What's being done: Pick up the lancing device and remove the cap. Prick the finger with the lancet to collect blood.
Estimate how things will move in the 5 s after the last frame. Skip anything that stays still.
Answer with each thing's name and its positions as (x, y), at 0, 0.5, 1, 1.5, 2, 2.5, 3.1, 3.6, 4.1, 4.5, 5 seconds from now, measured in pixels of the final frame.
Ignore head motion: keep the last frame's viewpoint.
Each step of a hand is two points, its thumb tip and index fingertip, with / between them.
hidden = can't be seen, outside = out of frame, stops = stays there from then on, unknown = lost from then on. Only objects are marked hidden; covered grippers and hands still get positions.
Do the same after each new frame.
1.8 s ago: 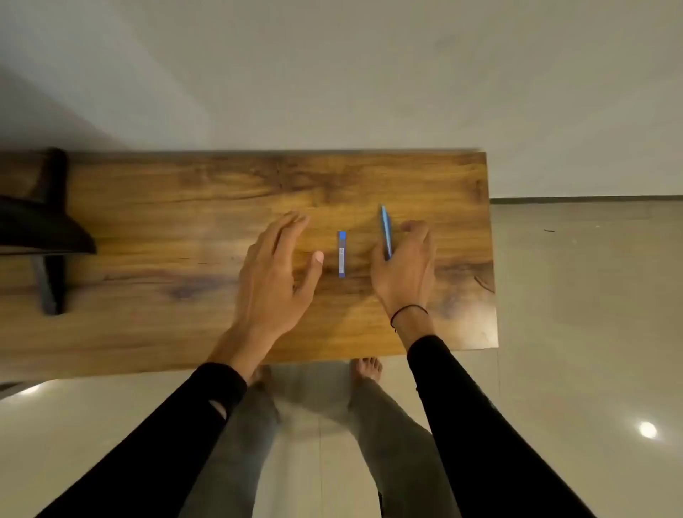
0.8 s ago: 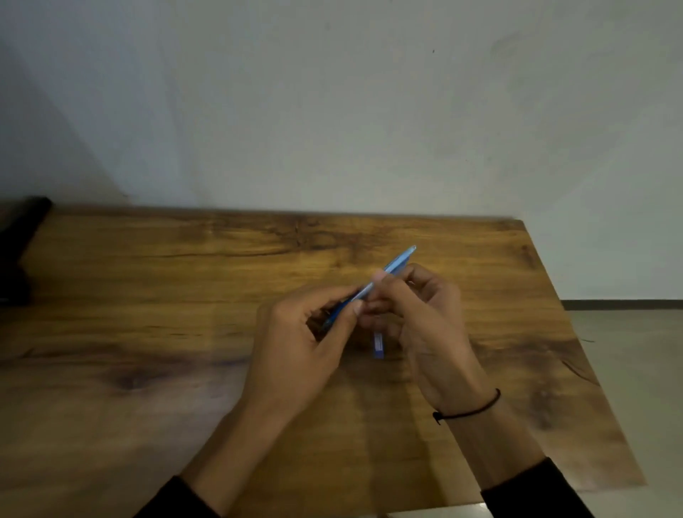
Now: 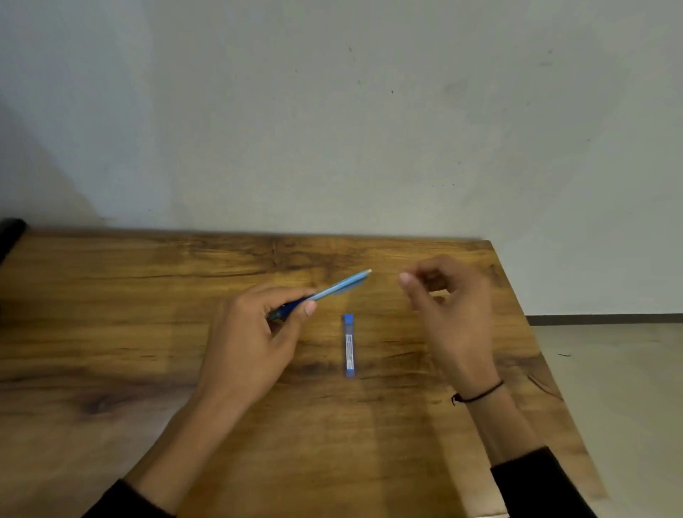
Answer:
blue mechanical pencil: (318, 295) (304, 291) (317, 297) (299, 305) (300, 309) stops
translucent lead refill tube: (349, 348) (349, 348) (349, 348) (349, 348) (349, 352) (335, 318) (326, 327) (315, 303) (347, 317) (341, 318) (346, 335)
small blue tube cap: (348, 318) (348, 318) (348, 318) (348, 318) (349, 318) (336, 284) (351, 293) (360, 338) stops
tiny white pencil eraser: (368, 271) (360, 267) (377, 279) (404, 317) hidden hidden hidden hidden hidden hidden hidden
left hand: (309, 304)/(316, 290) (299, 298)/(305, 284) (311, 301)/(319, 286) (297, 305)/(298, 291) (304, 314)/(292, 287) (331, 296)/(339, 308) (334, 310)/(329, 331) (326, 301)/(332, 299) (358, 325)/(379, 307) (358, 324)/(373, 311) (362, 337)/(374, 320)
right hand: (403, 275)/(405, 275) (397, 277)/(398, 264) (378, 270)/(378, 276) (402, 307)/(408, 316) (336, 316)/(361, 328) (335, 304)/(338, 319) (355, 287)/(352, 292) (360, 290)/(358, 313) (453, 262)/(364, 241) (464, 258)/(371, 240) (482, 253)/(378, 226)

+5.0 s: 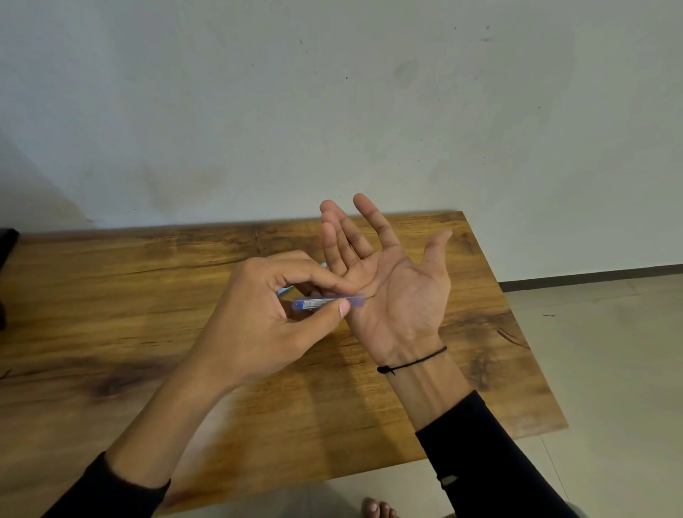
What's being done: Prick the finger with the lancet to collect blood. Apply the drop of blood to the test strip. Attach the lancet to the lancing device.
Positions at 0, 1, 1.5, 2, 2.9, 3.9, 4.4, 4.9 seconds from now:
blue mechanical pencil: (286, 289) (286, 289) (286, 289) (286, 289) (286, 289) hidden hidden (295, 273)
translucent lead refill tube: (328, 303) (334, 313) (318, 290) (338, 353) (333, 347) stops
thin pencil lead: (368, 296) (371, 294) (376, 288) (382, 288) (376, 288) (312, 252) (323, 248) (330, 240)
left hand: (341, 303)/(352, 287) (350, 310)/(355, 295) (333, 287)/(337, 275) (356, 353)/(360, 340) (357, 298)/(359, 287) (304, 252)/(306, 251) (315, 256)/(312, 251) (289, 272)/(288, 270)
right hand: (445, 220)/(353, 204) (451, 233)/(366, 210) (458, 226)/(366, 203) (465, 221)/(372, 198) (459, 217)/(365, 197) (320, 251)/(318, 247) (329, 241)/(331, 243) (358, 231)/(358, 233)

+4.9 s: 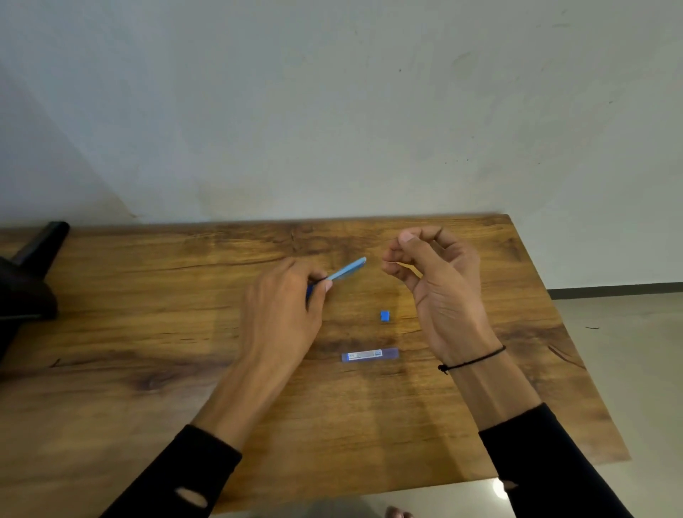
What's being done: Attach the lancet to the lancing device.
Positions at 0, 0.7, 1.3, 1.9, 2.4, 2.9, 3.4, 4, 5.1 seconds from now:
blue mechanical pencil: (331, 278) (341, 260) (336, 262) (337, 260) (345, 265) (342, 268) (342, 268) (338, 266) (335, 268)
clear pencil end cap: hidden hidden hidden (402, 282) (402, 282) (402, 282) (402, 282) (402, 282) (392, 254)
tiny white pencil eraser: hidden hidden hidden hidden (392, 248) (389, 250) (389, 262) (388, 256) (384, 257)
thin pencil lead: (375, 248) (386, 237) hidden hidden hidden hidden hidden hidden hidden
left hand: (325, 277)/(325, 275) (336, 264)/(341, 258) (333, 265)/(338, 259) (336, 264)/(341, 257) (341, 269)/(347, 263) (337, 271)/(342, 266) (334, 272)/(337, 266) (330, 269)/(334, 267) (328, 271)/(330, 269)
right hand: (402, 238)/(403, 240) (401, 231)/(397, 234) (377, 249)/(379, 238) (424, 290)/(420, 288) (398, 244)/(399, 245) (396, 248)/(395, 245) (396, 258)/(397, 260) (410, 261)/(411, 235) (390, 259)/(394, 246)

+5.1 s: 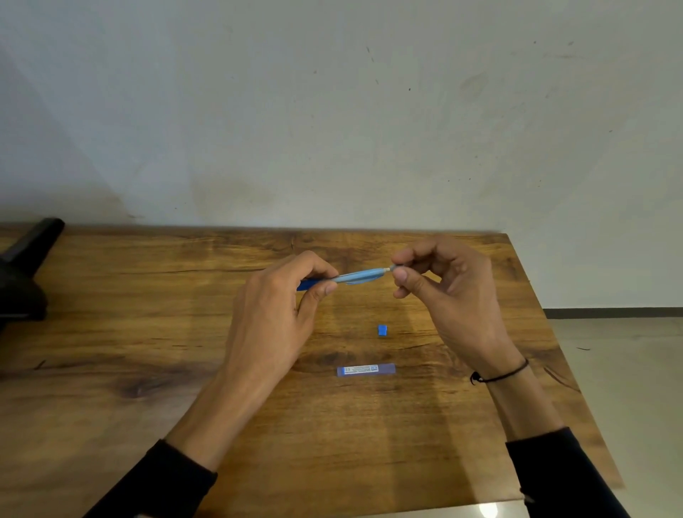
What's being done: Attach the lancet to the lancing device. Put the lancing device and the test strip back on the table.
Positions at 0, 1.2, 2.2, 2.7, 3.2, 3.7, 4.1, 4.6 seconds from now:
blue mechanical pencil: (338, 279) (548, 137) hidden hidden hidden hidden outside (492, 225)
clear pencil end cap: (396, 267) (599, 80) hidden hidden hidden hidden outside (447, 129)
left hand: (330, 281)/(333, 279) (404, 189)/(376, 186) (377, 162)/(384, 146) (383, 171)/(385, 150) (384, 176)/(384, 158) (395, 189)/(392, 163) (519, 203)/(491, 201) (454, 272)/(450, 272)
right hand: (394, 271)/(399, 259) (530, 129)/(498, 131) unknown

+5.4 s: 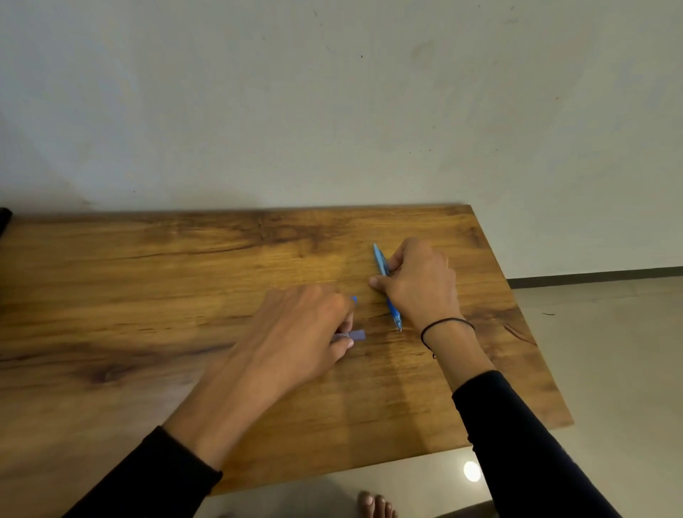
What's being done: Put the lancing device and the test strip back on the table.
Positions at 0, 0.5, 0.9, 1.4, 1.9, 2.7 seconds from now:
blue mechanical pencil: (387, 287) (391, 315) (391, 315) (391, 315) (391, 315) hidden
translucent lead refill tube: (341, 336) (307, 302) (313, 292) (311, 284) (305, 268) (340, 297)
small blue tube cap: (354, 299) (346, 289) (340, 282) (331, 272) (320, 256) (333, 273)
left hand: (358, 329)/(349, 324) (322, 300)/(310, 297) (329, 292)/(317, 287) (323, 279)/(314, 276) (318, 270)/(312, 264) (315, 261)/(311, 268)
right hand: (367, 277)/(392, 266) (345, 299)/(347, 290) (342, 269)/(349, 268) (338, 276)/(341, 270) (338, 275)/(326, 253) (335, 335)/(334, 270)

